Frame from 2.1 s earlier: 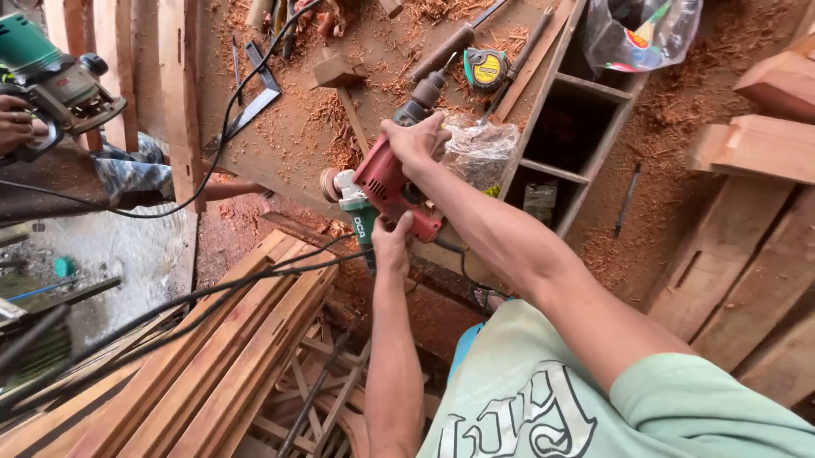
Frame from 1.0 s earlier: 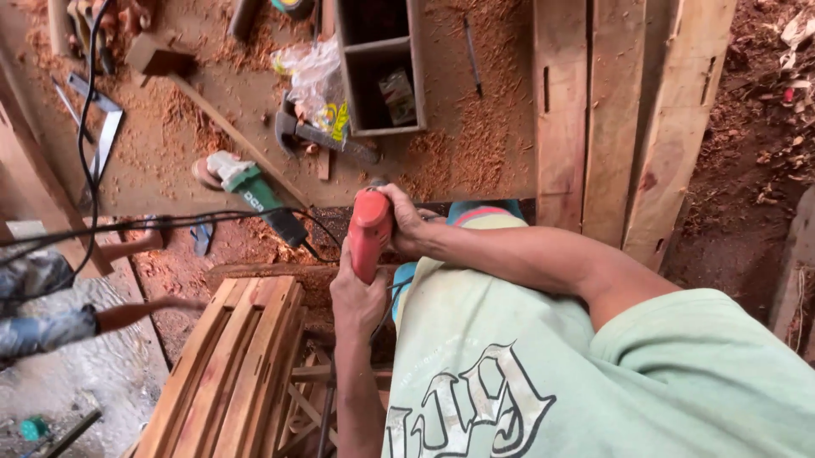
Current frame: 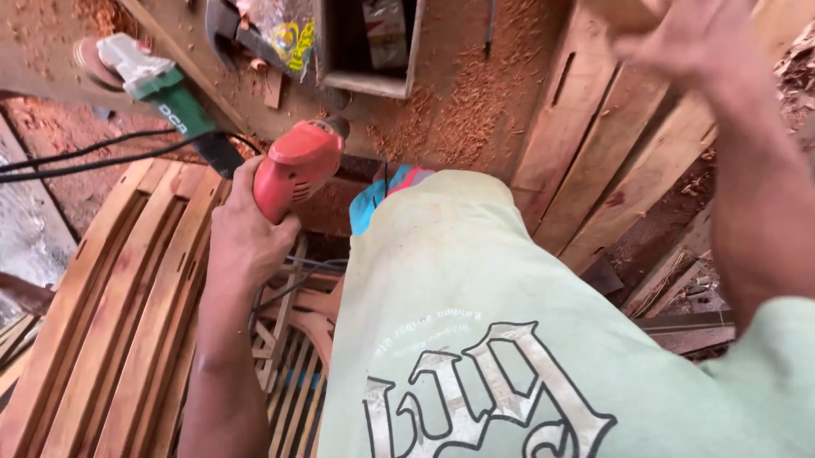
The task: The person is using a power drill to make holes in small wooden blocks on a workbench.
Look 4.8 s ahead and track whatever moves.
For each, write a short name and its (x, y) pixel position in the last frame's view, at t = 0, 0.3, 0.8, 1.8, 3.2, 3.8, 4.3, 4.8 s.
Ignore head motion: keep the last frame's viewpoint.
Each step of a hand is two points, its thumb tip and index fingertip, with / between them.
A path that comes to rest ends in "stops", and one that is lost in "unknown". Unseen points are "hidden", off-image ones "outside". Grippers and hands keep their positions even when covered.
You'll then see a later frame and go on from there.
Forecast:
red power drill: (298, 165) (293, 169) (266, 162) (301, 184) (375, 242) (398, 234) stops
small wooden block: (627, 13) (423, 167) (454, 119) (441, 112) (455, 124) stops
left hand: (295, 214)/(266, 161) (290, 213)/(261, 160) (254, 208)/(232, 148) (308, 222)/(278, 174) (371, 309)/(337, 255) (390, 302)/(361, 244) (394, 306)/(365, 247) (395, 305)/(367, 247)
right hand: (597, 85)/(592, 28) (444, 194)/(434, 160) (465, 148)/(477, 130) (451, 139)/(464, 98) (389, 177)/(389, 192) (421, 173)/(412, 172) (423, 177)/(415, 167) (427, 177)/(418, 163)

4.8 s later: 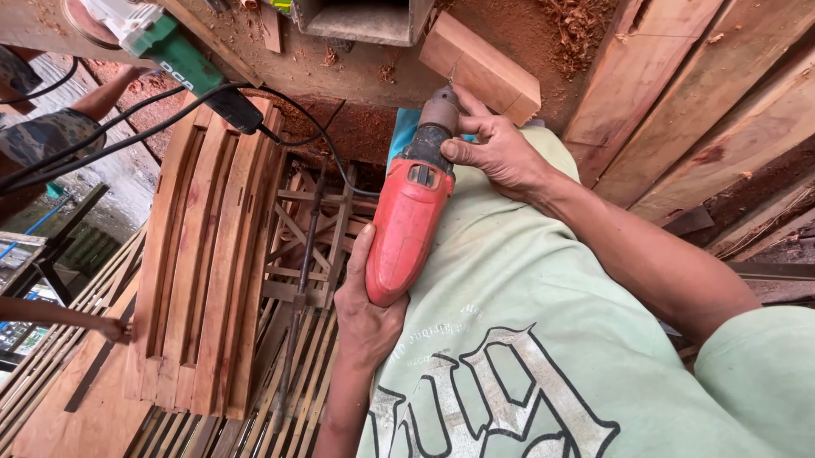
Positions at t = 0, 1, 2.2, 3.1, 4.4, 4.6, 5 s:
red power drill: (410, 212) (414, 201) (431, 203) (430, 187) (433, 184) (431, 188) (423, 239)
left hand: (401, 288)/(367, 231) (399, 285)/(362, 208) (417, 274)/(376, 204) (425, 261)/(379, 185) (431, 269)/(381, 200) (426, 283)/(382, 205) (413, 327)/(370, 257)
right hand: (439, 146)/(433, 122) (462, 131)/(492, 71) (498, 94)/(496, 38) (497, 89)/(495, 37) (493, 114)/(500, 43) stops

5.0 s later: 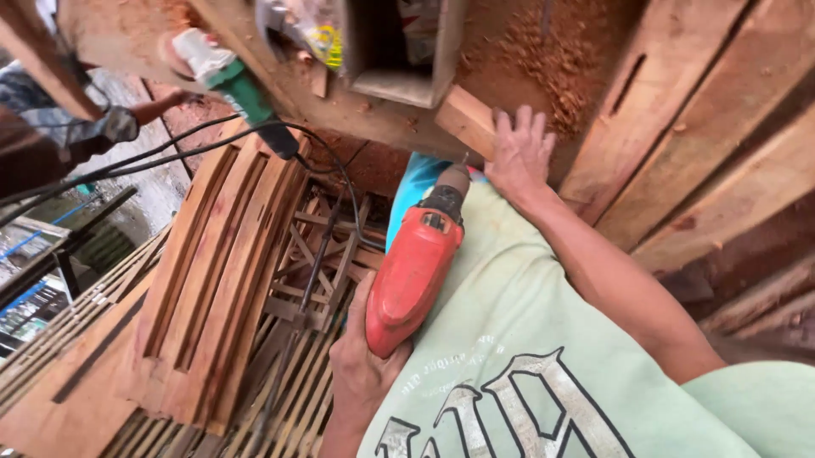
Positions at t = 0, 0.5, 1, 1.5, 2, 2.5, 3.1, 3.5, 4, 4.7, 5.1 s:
red power drill: (415, 267) (379, 223) (373, 220) (382, 219) (399, 255) (408, 249) (410, 247) (409, 247) (409, 249) (423, 248) (420, 246)
small wooden block: (476, 125) (468, 126) (503, 120) (468, 130) (467, 139) (467, 140) (467, 139) (467, 139) (466, 141) (471, 143) (471, 146)
left hand: (398, 343)/(369, 277) (380, 275)/(351, 235) (374, 267)/(351, 221) (375, 271)/(354, 217) (393, 315)/(357, 267) (400, 307)/(371, 257) (403, 306)/(371, 257) (403, 306)/(370, 257) (405, 305)/(370, 256) (399, 312)/(381, 246) (410, 306)/(379, 243)
right hand: (487, 166)/(497, 117) (484, 158)/(465, 147) (532, 143)/(525, 116) (464, 151)/(482, 126) (456, 174)/(470, 113) (458, 175)/(469, 115) (457, 174)/(469, 115) (458, 174)/(468, 116) (457, 175)/(467, 116) (487, 177)/(487, 127) (489, 176)/(488, 124)

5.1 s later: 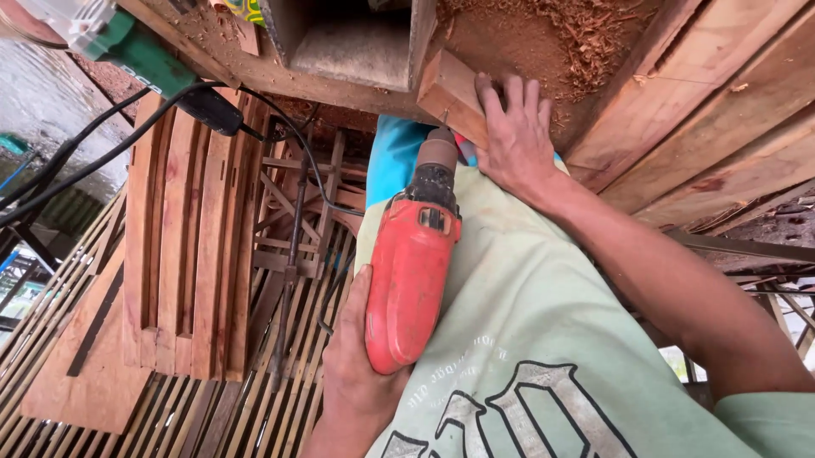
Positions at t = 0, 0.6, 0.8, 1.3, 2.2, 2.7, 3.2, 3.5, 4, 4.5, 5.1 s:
red power drill: (413, 265) (421, 255) (422, 249) (425, 242) (420, 255) (383, 287) (346, 228) (345, 224) (348, 259) (375, 255) (384, 253)
small wooden block: (462, 103) (461, 101) (460, 100) (461, 102) (461, 94) (461, 94) (473, 130) (502, 102) (453, 82) (451, 85) (451, 104)
left hand: (408, 333)/(363, 274) (401, 331)/(370, 265) (401, 323)/(371, 261) (408, 313)/(377, 251) (413, 330)/(375, 269) (387, 352)/(341, 299) (357, 275)/(317, 236) (355, 271)/(317, 232) (354, 314)/(306, 273) (371, 322)/(324, 276) (374, 324)/(332, 275)
right hand: (485, 140)/(484, 74) (459, 131)/(483, 73) (472, 138)/(484, 75) (460, 136)/(482, 77) (466, 132)/(485, 79) (464, 136)/(484, 79) (481, 158)/(480, 108) (520, 148)/(534, 100) (463, 113)/(464, 57) (437, 136)/(461, 51) (438, 159)/(455, 59)

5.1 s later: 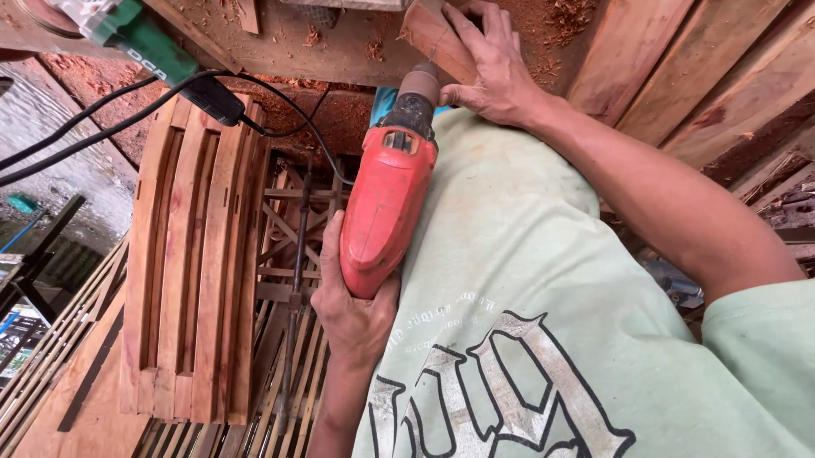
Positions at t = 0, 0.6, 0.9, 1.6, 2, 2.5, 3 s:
red power drill: (388, 191) (389, 190) (390, 191) (397, 187) (413, 195) (419, 188) (418, 176)
left hand: (383, 273)/(335, 215) (382, 276)/(336, 215) (385, 276)/(337, 215) (389, 266)/(342, 194) (420, 274)/(358, 203) (410, 265)/(363, 197) (401, 264)/(363, 181)
right hand: (436, 98)/(444, 6) (434, 99)/(443, 7) (431, 99)/(442, 4) (462, 100)/(469, 17) (472, 99)/(473, 23) (469, 96)/(472, 26) (457, 91)/(472, 28)

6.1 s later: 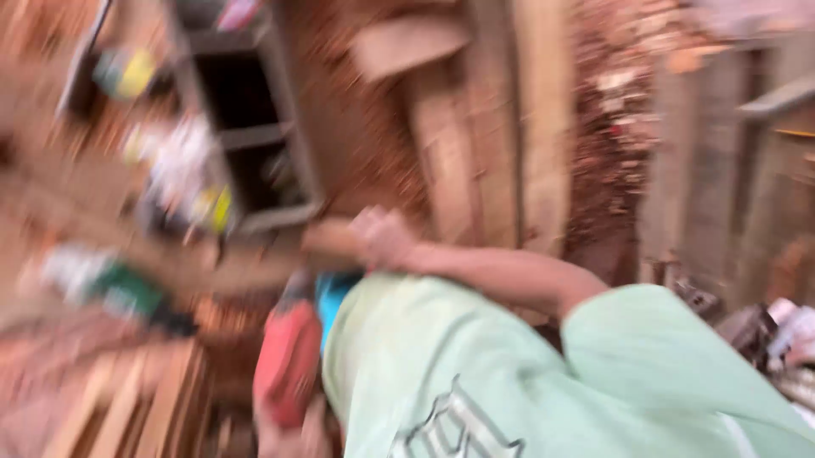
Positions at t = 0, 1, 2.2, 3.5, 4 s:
red power drill: hidden (301, 336) (322, 340) (327, 336) (326, 335)
right hand: (361, 244)/(359, 236) (346, 260)/(343, 227) stops

